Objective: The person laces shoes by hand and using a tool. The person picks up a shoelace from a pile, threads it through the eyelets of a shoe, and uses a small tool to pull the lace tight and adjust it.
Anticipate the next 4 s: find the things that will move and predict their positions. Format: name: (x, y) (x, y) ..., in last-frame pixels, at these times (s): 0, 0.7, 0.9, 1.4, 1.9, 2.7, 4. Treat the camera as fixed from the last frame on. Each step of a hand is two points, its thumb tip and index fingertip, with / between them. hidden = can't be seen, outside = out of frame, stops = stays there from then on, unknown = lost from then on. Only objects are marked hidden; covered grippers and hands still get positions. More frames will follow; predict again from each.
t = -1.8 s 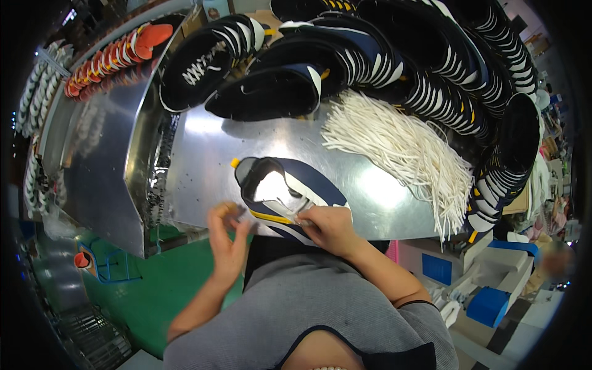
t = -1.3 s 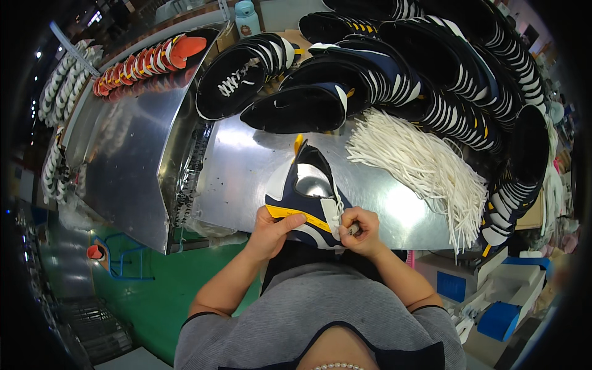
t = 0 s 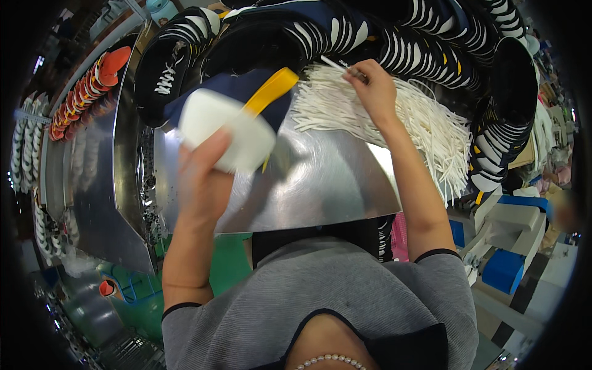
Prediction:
navy and white shoe upper: (236, 116) (254, 167) (253, 181) (255, 164) (257, 166) (256, 193) (250, 137)
white shoelace: (337, 66) (295, 178) (278, 181) (296, 187) (294, 185) (354, 187) (283, 156)
small lacing hook tool: (359, 76) (307, 154) (287, 155) (311, 169) (304, 179) hidden (302, 172)
left hand: (215, 129)/(222, 102) (236, 195)/(225, 179) (251, 147)/(264, 164) (268, 163)/(292, 163) (277, 168)/(282, 161) (278, 188)/(277, 176) (259, 177)/(258, 164)
right hand: (344, 76)/(349, 73) (291, 154)/(287, 154) (272, 157)/(273, 154) (295, 167)/(290, 171) (292, 179)/(297, 170) (287, 183)/(296, 174) (283, 174)/(282, 167)

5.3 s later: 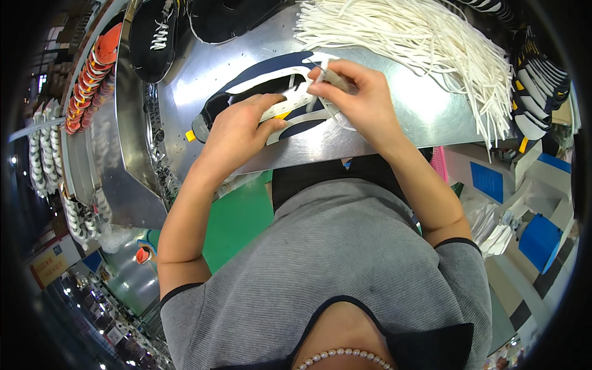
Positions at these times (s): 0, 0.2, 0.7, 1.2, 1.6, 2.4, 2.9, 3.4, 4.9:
navy and white shoe upper: (273, 97) (271, 96) (281, 96) (282, 99) (275, 102) (273, 88) (276, 93) (292, 90) (292, 90)
white shoelace: (320, 81) (314, 89) (307, 97) (309, 82) (322, 122) (319, 134) (318, 135) (195, 114) (233, 87)
small lacing hook tool: (337, 80) (329, 71) (344, 114) (366, 84) (385, 59) (368, 70) (365, 74) (390, 80) (363, 57)
left hand: (281, 119)/(278, 101) (298, 106)/(290, 91) (300, 93)/(291, 96) (305, 116)/(308, 98) (280, 132)/(285, 127) (303, 101)/(304, 112) (294, 102)/(294, 94) (118, 137)/(119, 139) (155, 120)/(162, 103)
right hand: (315, 90)/(314, 80) (303, 74)/(306, 65) (326, 110)/(333, 108) (315, 105)/(324, 96) (361, 72)/(365, 55) (331, 83)/(348, 59) (335, 82)/(348, 72) (363, 80)/(369, 73) (353, 56)/(351, 57)

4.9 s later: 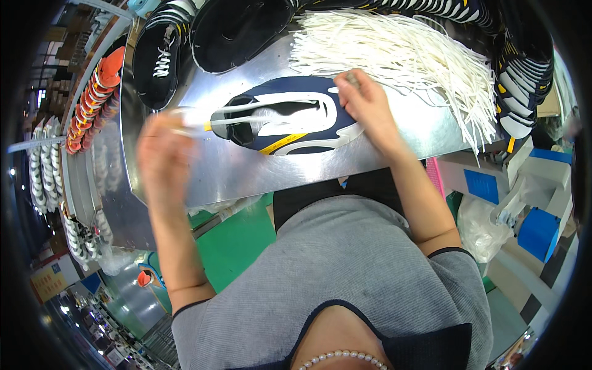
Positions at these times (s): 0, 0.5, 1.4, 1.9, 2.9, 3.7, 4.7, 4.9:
navy and white shoe upper: (289, 116) (292, 109) (286, 125) (287, 127) (296, 125) (299, 122) (300, 137) (294, 142)
white shoelace: (236, 115) (328, 118) (325, 135) (331, 161) (328, 121) (320, 124) (326, 133) (320, 141)
small lacing hook tool: (352, 81) (343, 97) (342, 119) hidden hidden (326, 143) (387, 52) (330, 111)
left hand: (164, 145)/(170, 129) (306, 110)/(299, 98) (304, 117)/(298, 113) (308, 126)/(311, 127) (247, 162)/(238, 149) (312, 148)/(299, 135) (314, 163)/(303, 150) (316, 154)/(286, 113)
right hand: (343, 82)/(341, 82) (321, 105)/(318, 103) (328, 113)/(329, 112) (318, 125)/(326, 108) (322, 80)/(326, 74) (325, 147)/(332, 135) (342, 82)/(335, 73) (310, 116)/(308, 112)

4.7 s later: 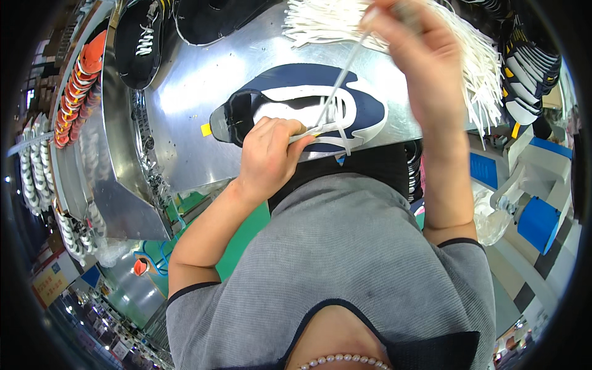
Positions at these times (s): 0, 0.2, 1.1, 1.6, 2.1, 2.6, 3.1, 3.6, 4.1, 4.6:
navy and white shoe upper: (298, 109) (292, 114) (300, 102) (308, 95) (298, 78) (291, 68) (292, 89) (293, 90) (292, 93) (301, 92)
white shoelace: (331, 104) (321, 113) (304, 115) (327, 92) (324, 78) (323, 78) (324, 84) stops
small lacing hook tool: (405, 17) (333, 80) (358, 89) (370, 93) (353, 131) (351, 107) (348, 77) (357, 83) (366, 94) hidden
left hand: (313, 139)/(302, 123) (316, 128)/(282, 82) (297, 112)/(287, 84) (276, 94)/(273, 69) (307, 100)/(297, 91) (308, 101)/(299, 88) (311, 111)/(306, 89) (315, 116)/(306, 94) (326, 111)/(305, 101) (327, 116)/(310, 107)
right hand: (351, 46)/(343, 36) (310, 86)/(308, 81) (308, 107)/(317, 94) (349, 95)/(362, 90) (348, 140)/(353, 135) (327, 123)/(327, 123) (331, 78)/(329, 70) (332, 81)/(335, 72) (347, 92)/(356, 79) (339, 112)/(348, 110)

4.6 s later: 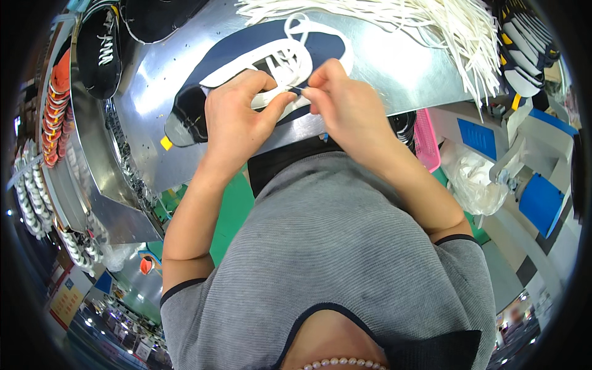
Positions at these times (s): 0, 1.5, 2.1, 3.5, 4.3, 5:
navy and white shoe upper: (259, 74) (215, 88) (169, 122) (204, 95) (190, 66) (202, 113)
white shoelace: (289, 60) (228, 97) (236, 98) (250, 95) (244, 77) (236, 94)
small lacing hook tool: hidden hidden (293, 39) (302, 53) (315, 177) (310, 95)
left hand: (292, 97)/(272, 89) (276, 115)/(268, 107) (257, 74)/(234, 61) (262, 82)/(227, 53) (248, 61)/(240, 44) (253, 114)/(243, 98)
right hand: (305, 91)/(317, 86) outside (270, 58)/(270, 56) (284, 57)/(287, 44) (282, 138)/(273, 139) (275, 106)/(280, 108)

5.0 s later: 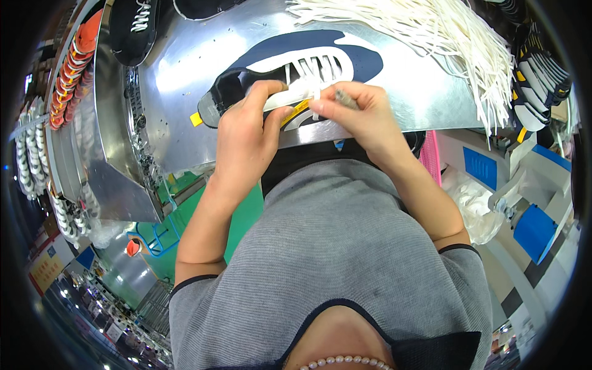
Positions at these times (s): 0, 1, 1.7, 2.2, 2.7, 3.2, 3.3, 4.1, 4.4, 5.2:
navy and white shoe upper: (291, 79) (288, 71) (300, 78) (131, 96) (129, 21) (120, 24) stops
navy and white shoe upper: (205, 7) (205, 7) (205, 7) (205, 7) (205, 7) outside outside (259, 67) (242, 83) (255, 69)
white shoelace: (313, 74) (307, 67) (323, 69) (186, 27) (132, 25) (124, 25) stops
white shoelace: hidden hidden hidden hidden hidden hidden hidden (288, 82) (280, 52) (317, 89)
small lacing hook tool: (346, 99) hidden (355, 39) (361, 26) outside hidden hidden hidden hidden (332, 75)
left hand: (289, 106)/(282, 89) (305, 112)/(298, 97) (267, 143)/(258, 128) (137, 105)/(130, 77) outside (160, 22)/(156, 25) (139, 33)/(130, 34) (213, 57)/(206, 51) (247, 48)/(263, 53) (288, 63)/(296, 61)
right hand: (312, 103)/(315, 106) (316, 97)/(324, 96) (343, 41)/(342, 35) (350, 30)/(337, 6) outside unknown

